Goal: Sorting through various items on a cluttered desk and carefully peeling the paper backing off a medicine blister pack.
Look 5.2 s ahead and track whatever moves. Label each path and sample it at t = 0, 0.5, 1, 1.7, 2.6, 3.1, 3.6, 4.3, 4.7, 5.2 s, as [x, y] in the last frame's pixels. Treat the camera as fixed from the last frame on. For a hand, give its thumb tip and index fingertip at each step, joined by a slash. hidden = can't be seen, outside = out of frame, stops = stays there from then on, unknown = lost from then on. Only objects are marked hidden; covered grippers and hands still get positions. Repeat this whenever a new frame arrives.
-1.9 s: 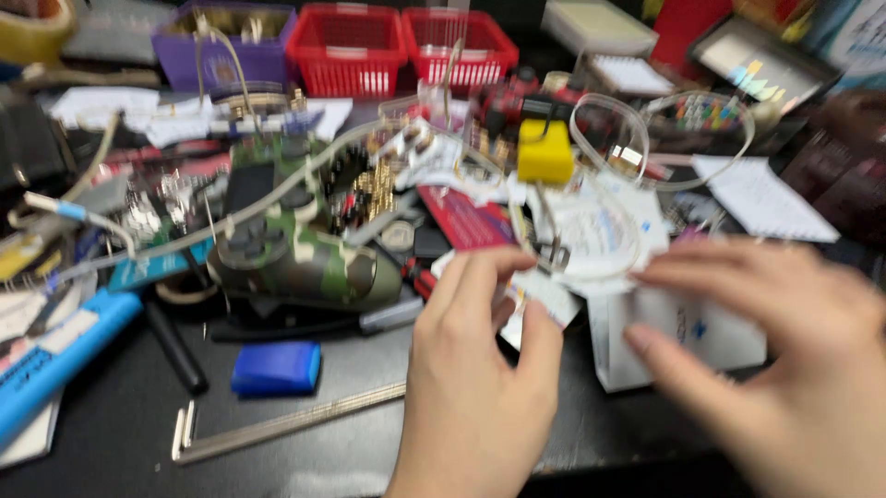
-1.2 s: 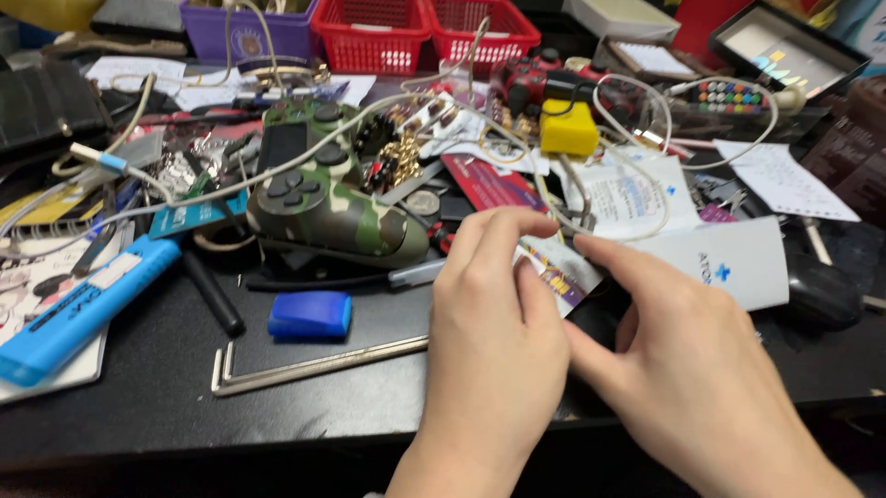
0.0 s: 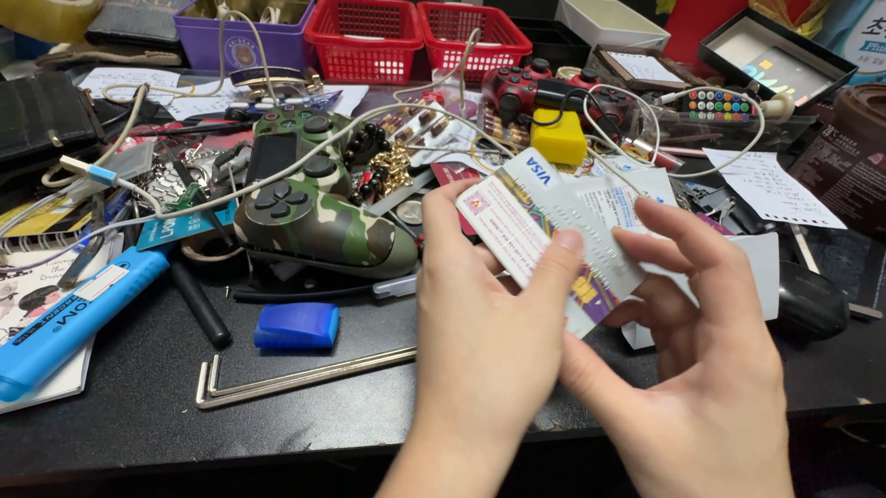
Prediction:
silver and purple Visa card: [548, 242] [548, 306] [553, 204] [564, 230] [548, 244] [535, 259] [528, 265] stops
left hand: [570, 239]/[503, 193] [532, 181]/[527, 240] [539, 243]/[473, 169] [505, 220]/[488, 185] [543, 235]/[515, 195] [471, 238]/[508, 243] [525, 269]/[496, 237] [493, 246]/[502, 235] [487, 263]/[496, 232] [494, 254]/[502, 223]
right hand: [555, 332]/[643, 211] [565, 311]/[590, 184] [615, 219]/[629, 219] [584, 240]/[584, 211] [601, 253]/[577, 202] [603, 256]/[563, 248] [551, 271]/[557, 231] [537, 284]/[551, 226] [576, 273]/[556, 230] [534, 296]/[555, 228]

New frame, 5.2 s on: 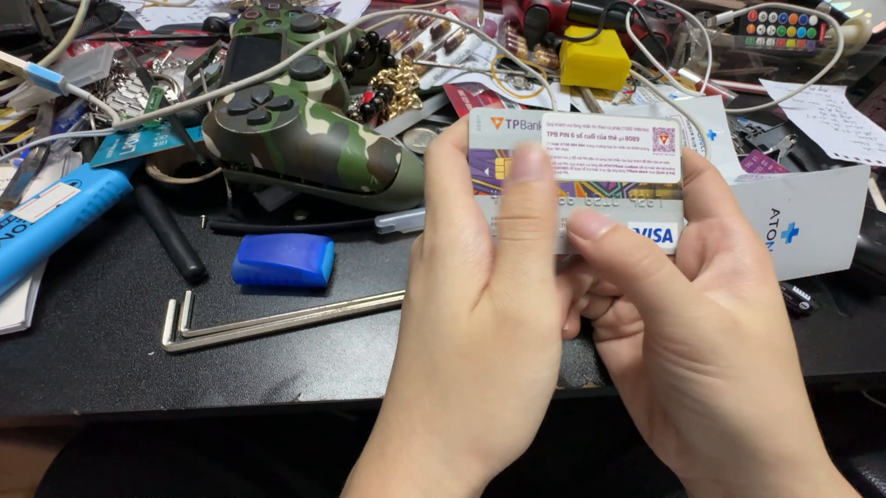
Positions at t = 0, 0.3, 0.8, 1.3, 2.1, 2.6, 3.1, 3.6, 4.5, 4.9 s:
silver and purple Visa card: [576, 183] [585, 184] [593, 177] [602, 170] [596, 161] [579, 155] [609, 154] [595, 156] [509, 179] [514, 207]
left hand: [534, 153]/[537, 128] [579, 205]/[512, 98] [537, 186]/[497, 78] [609, 221]/[530, 99] [437, 143]/[502, 72] [428, 140]/[482, 61] [444, 131]/[517, 60] [429, 137]/[494, 61] [493, 141]/[600, 158] [538, 172]/[558, 176]
right hand: [576, 221]/[603, 139] [601, 207]/[620, 130] [626, 207]/[618, 136] [637, 197]/[627, 124] [662, 197]/[624, 126] [649, 231]/[595, 121] [622, 204]/[634, 117] [663, 219]/[608, 127] [514, 293]/[534, 122] [508, 278]/[611, 83]

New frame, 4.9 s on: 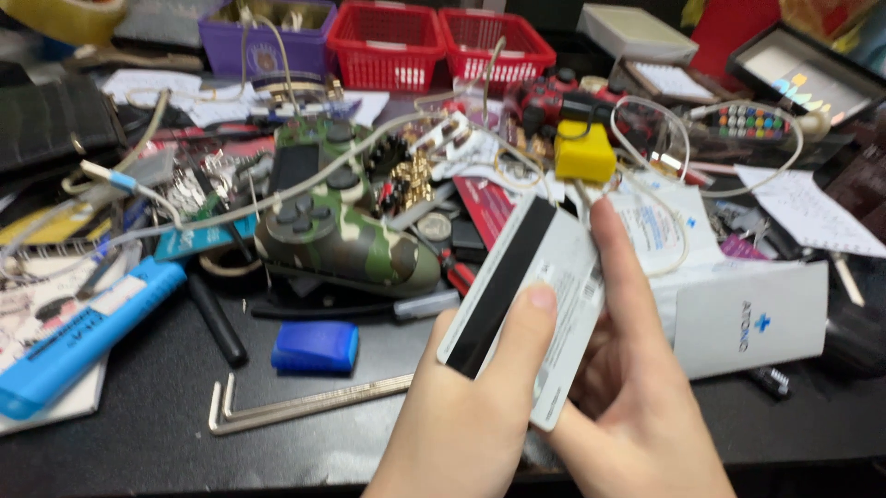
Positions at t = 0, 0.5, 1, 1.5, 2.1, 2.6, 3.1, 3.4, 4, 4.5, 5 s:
silver and purple Visa card: [523, 307] [540, 259] hidden [832, 271] [864, 178] [875, 162] outside [881, 138] [878, 16] [830, 72] [817, 73]
left hand: [543, 284]/[561, 276] [545, 249]/[572, 247] [724, 296]/[705, 184] [708, 261]/[708, 245] [773, 219]/[749, 164] [859, 181]/[798, 161] [815, 132]/[792, 142] [785, 157]/[797, 176] [758, 113]/[777, 153] [724, 128]/[746, 157] [701, 142]/[735, 163]
right hand: [520, 373]/[602, 209] [509, 404]/[546, 246] [597, 361]/[604, 209] [764, 274]/[728, 258] [831, 220]/[868, 183] [868, 199]/[877, 195] [841, 199]/[812, 170] [837, 190]/[793, 155] outside [833, 63]/[849, 60] [821, 85]/[844, 73]

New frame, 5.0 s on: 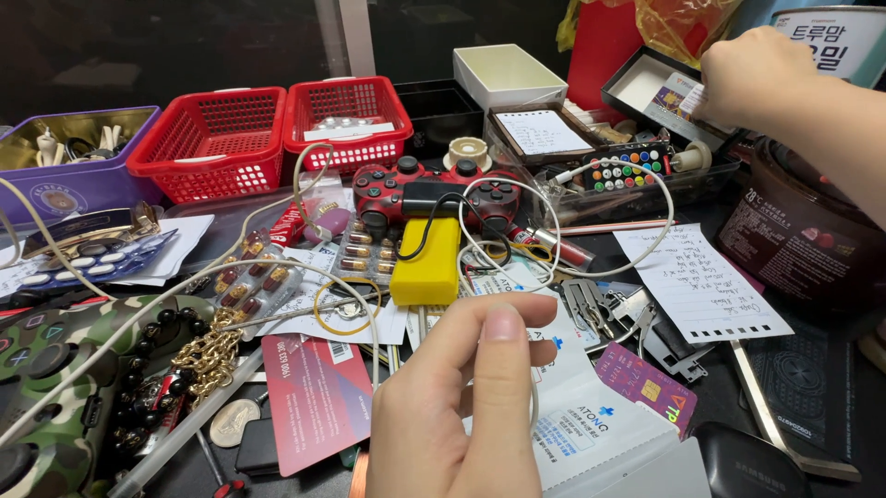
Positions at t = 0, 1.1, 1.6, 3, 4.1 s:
silver and purple Visa card: [685, 105] [689, 111] [697, 118] [684, 128] [684, 128]
left hand: [502, 308]/[560, 319] [531, 254]/[575, 252] [503, 337]/[541, 326] outside outside
right hand: [696, 111]/[716, 96] [691, 135]/[674, 103] [711, 111]/[672, 88] outside outside

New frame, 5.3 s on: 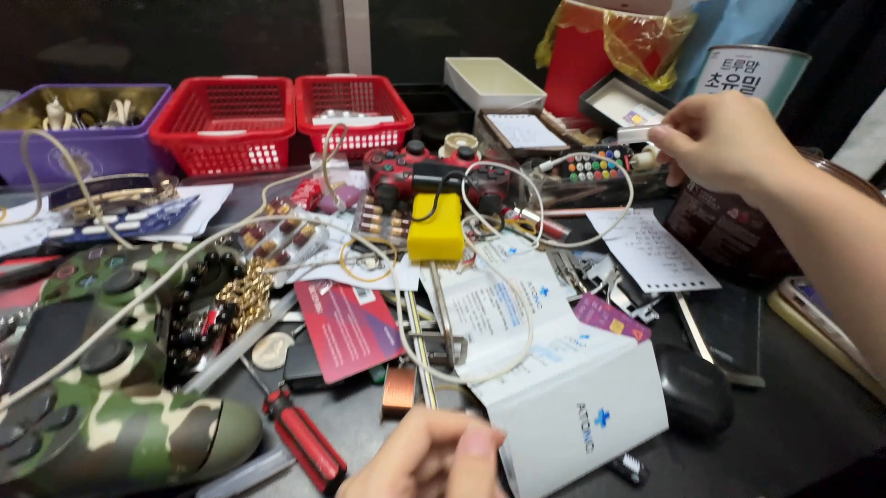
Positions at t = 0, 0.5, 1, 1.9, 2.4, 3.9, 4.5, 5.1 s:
small clear plastic tube: [638, 134] [566, 166] [557, 176] stops
red-handled screwdriver: [296, 405] [296, 405] [296, 405] [296, 405] [296, 405] [478, 455] [474, 431] [504, 378]
right hand: [653, 131]/[655, 152] [581, 163]/[580, 159] [647, 143]/[608, 137] [384, 496]/[371, 454] [356, 493]/[369, 460] [544, 472]/[553, 443] [543, 444]/[553, 413] [550, 416]/[558, 385]

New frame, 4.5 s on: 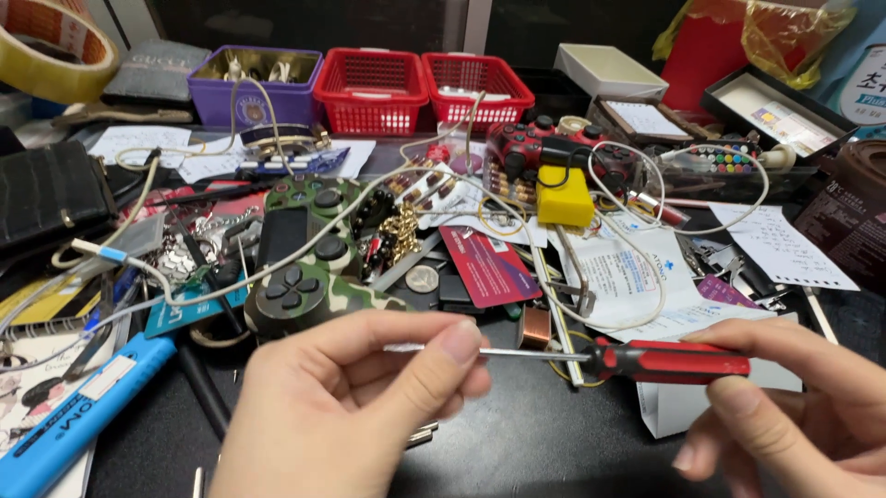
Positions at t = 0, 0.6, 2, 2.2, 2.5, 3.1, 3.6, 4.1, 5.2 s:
red-handled screwdriver: [623, 361] [639, 330] [588, 339] [520, 352] [482, 352] [482, 352] [482, 352] [482, 352] hidden
blue blister pack of white pills: [291, 162] [291, 162] [291, 162] [291, 162] [291, 162] [291, 162] [315, 160] [341, 112] [491, 371]
left hand: [434, 247]/[416, 228] [421, 244]/[412, 226] [454, 306]/[458, 288] [436, 329]/[441, 311] [439, 342]/[448, 330] [238, 89]/[254, 83] [281, 162]/[292, 151] [288, 124]/[279, 118] [511, 396]/[507, 353]
right hand: [684, 386]/[696, 362] [697, 360]/[708, 335] [630, 385]/[635, 353] [557, 402]/[563, 374] [533, 411]/[541, 370] [349, 128]/[341, 107] [326, 180]/[325, 141] [388, 149]/[380, 87] [559, 379]/[553, 366]

